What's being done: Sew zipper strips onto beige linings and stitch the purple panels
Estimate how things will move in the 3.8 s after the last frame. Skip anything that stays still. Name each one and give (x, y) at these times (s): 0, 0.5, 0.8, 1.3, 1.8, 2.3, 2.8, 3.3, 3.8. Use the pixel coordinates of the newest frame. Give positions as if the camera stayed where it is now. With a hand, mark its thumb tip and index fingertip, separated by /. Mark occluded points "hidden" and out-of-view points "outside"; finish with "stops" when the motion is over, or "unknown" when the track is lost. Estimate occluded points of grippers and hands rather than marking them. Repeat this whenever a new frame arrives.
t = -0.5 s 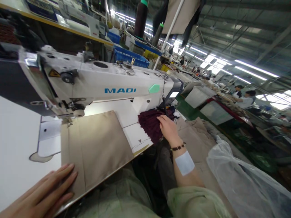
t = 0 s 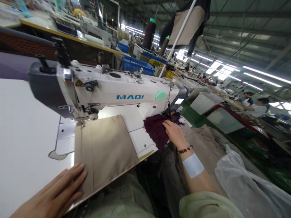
beige lining piece: hidden hidden (106, 150) (104, 151) (104, 154) (108, 165) (111, 165) (115, 153) (110, 150)
purple zipper strip: hidden (166, 125) (84, 157) (81, 160) (85, 165) (83, 180) (87, 179) (94, 166) (91, 159)
right hand: (167, 127)/(162, 124) (169, 121)/(167, 120) (95, 158)/(88, 162) (79, 164)/(75, 169) (84, 152)/(78, 142) (89, 158)/(84, 145) (90, 157)/(84, 145) (92, 148)/(83, 138) (91, 144)/(85, 133)

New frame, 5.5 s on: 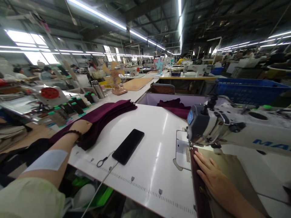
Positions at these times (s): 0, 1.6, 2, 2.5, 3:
beige lining piece: (224, 182) (227, 182) (228, 184) (226, 197) (225, 195)
purple fabric panel with slit: (98, 115) (91, 119) (104, 128) (147, 146) (153, 149)
left hand: (96, 119)/(90, 124) (100, 104)/(99, 110) (144, 130)/(142, 136) (162, 179)/(165, 158) (172, 176)/(174, 167)

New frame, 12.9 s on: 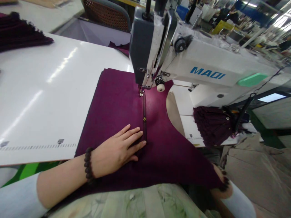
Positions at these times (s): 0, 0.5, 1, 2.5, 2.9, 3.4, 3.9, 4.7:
beige lining piece: hidden (175, 116) (175, 114) (170, 98) (170, 97) (170, 97) hidden hidden
purple zipper strip: (145, 118) (145, 114) (145, 116) (143, 100) (143, 99) (143, 99) (143, 96) hidden
purple fabric panel with slit: (134, 133) (131, 129) (132, 130) (127, 103) (127, 102) (126, 101) (126, 95) (126, 90)
left hand: (139, 156)/(146, 143) (139, 156)/(146, 143) (145, 157)/(148, 142) (138, 116)/(144, 110) (141, 118)/(144, 109) (140, 119)/(144, 110) (140, 112)/(144, 104) (141, 106)/(144, 99)

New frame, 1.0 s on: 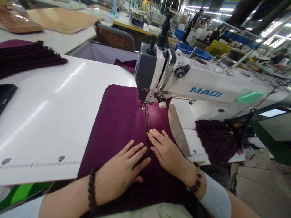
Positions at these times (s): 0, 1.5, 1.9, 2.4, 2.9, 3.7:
beige lining piece: (177, 128) (172, 112) (172, 110) (172, 111) hidden hidden
purple zipper strip: (148, 130) (146, 113) (146, 113) (145, 113) (146, 109) hidden
purple fabric panel with slit: (134, 145) (130, 117) (130, 116) (129, 114) (129, 109) (129, 104)
left hand: (147, 177)/(150, 159) (140, 130)/(146, 124) (144, 132)/(146, 123) (142, 133)/(146, 123) (143, 126)/(146, 118) (143, 120)/(146, 113)
right hand: (154, 146)/(147, 135) (148, 115)/(146, 108) (148, 112)/(145, 109) (148, 112)/(145, 109) (148, 108)/(147, 110) (151, 109)/(148, 109)

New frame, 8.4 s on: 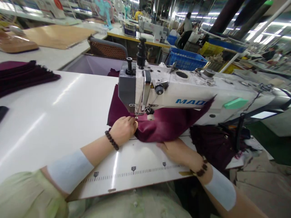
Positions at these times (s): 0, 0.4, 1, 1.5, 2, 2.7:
purple zipper strip: hidden (143, 120) (158, 119) (149, 119) stops
purple fabric panel with slit: (157, 123) (157, 128) (154, 126) (153, 128) stops
left hand: (137, 125)/(134, 128) (140, 139)/(135, 129) (138, 138)/(135, 124) stops
right hand: (161, 145)/(158, 141) (145, 126)/(145, 124) (140, 131)/(139, 120) (196, 61)/(190, 40) (191, 52)/(194, 56) unknown

